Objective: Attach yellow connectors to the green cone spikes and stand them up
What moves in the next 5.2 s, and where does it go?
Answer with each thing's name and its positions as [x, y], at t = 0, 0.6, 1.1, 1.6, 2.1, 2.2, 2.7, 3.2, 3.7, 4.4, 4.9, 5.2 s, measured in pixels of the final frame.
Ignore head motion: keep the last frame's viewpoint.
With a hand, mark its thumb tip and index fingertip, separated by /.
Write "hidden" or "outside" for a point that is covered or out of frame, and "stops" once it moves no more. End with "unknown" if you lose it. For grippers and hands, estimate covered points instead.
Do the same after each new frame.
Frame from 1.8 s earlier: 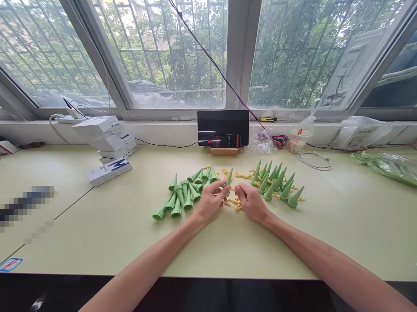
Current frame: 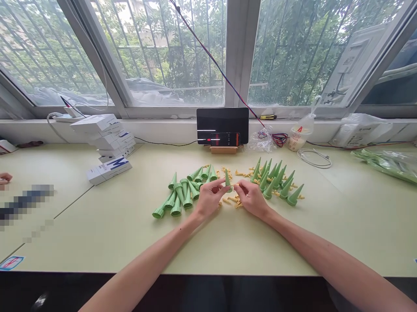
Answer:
left hand: [231, 187]/[230, 183] [229, 186]/[232, 181] [231, 185]/[227, 187] [232, 186]/[228, 186] [233, 187]/[230, 184] [233, 188]/[230, 183] [231, 185]/[230, 179] [229, 180]/[230, 180] [227, 179]/[229, 181] [228, 179]/[229, 182] [228, 182]/[226, 179] [229, 183]/[227, 179]
right hand: [235, 186]/[239, 194] [237, 183]/[240, 191] [237, 183]/[240, 191] [237, 183]/[240, 191] [238, 183]/[239, 190] [238, 183]/[239, 189] [238, 183]/[236, 188] [236, 184]/[234, 188] [237, 184]/[234, 189] [235, 185]/[231, 185] stops

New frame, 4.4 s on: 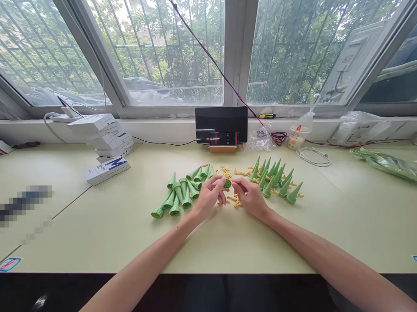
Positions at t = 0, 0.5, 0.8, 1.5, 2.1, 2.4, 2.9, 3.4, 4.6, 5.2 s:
left hand: [227, 178]/[227, 182] [227, 181]/[225, 179] [227, 182]/[226, 179] [228, 185]/[228, 178] [227, 186]/[228, 178] [227, 186]/[228, 179] [227, 187]/[227, 179] [228, 185]/[228, 178] [229, 183]/[228, 191] [231, 188]/[227, 185]
right hand: [233, 184]/[229, 184] [232, 188]/[228, 181] [232, 187]/[229, 183] [231, 188]/[231, 185] [232, 185]/[233, 184] [233, 183]/[233, 190] [234, 183]/[236, 192] [234, 183]/[239, 193] [236, 182]/[240, 191] [237, 181]/[242, 191]

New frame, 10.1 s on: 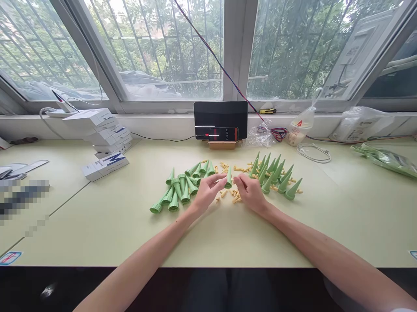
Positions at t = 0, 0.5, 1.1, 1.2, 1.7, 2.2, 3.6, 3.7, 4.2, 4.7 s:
left hand: [228, 179]/[229, 175] [228, 179]/[229, 176] [227, 180]/[230, 176] [227, 180]/[230, 176] [229, 182]/[232, 171] [231, 185]/[232, 172] [230, 184]/[231, 174] [230, 184]/[231, 175] [228, 179]/[233, 181] [222, 172]/[229, 176]

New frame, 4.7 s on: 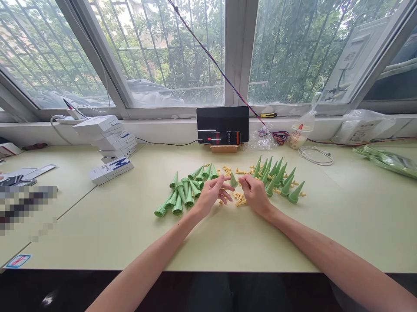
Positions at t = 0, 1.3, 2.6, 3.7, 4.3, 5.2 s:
left hand: [225, 175]/[232, 179] [231, 181]/[230, 181] [235, 189]/[232, 178] [232, 188]/[231, 175] [226, 177]/[228, 193] [233, 185]/[231, 190]

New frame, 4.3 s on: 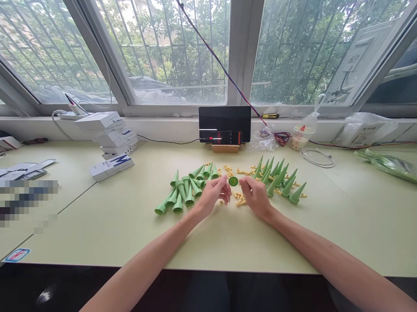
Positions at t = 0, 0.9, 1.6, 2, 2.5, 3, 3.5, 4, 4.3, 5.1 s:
green cone spike: [233, 181] [234, 183] [235, 178] [236, 179] [235, 183] [235, 180] [232, 186] [234, 190] stops
left hand: [227, 176]/[229, 192] [234, 184]/[232, 190] [233, 187]/[236, 185] [233, 188]/[238, 182] [233, 187]/[237, 179] [231, 178]/[231, 178] [232, 182]/[231, 194] [233, 183]/[237, 188] [234, 185]/[237, 178] [234, 185]/[236, 175]

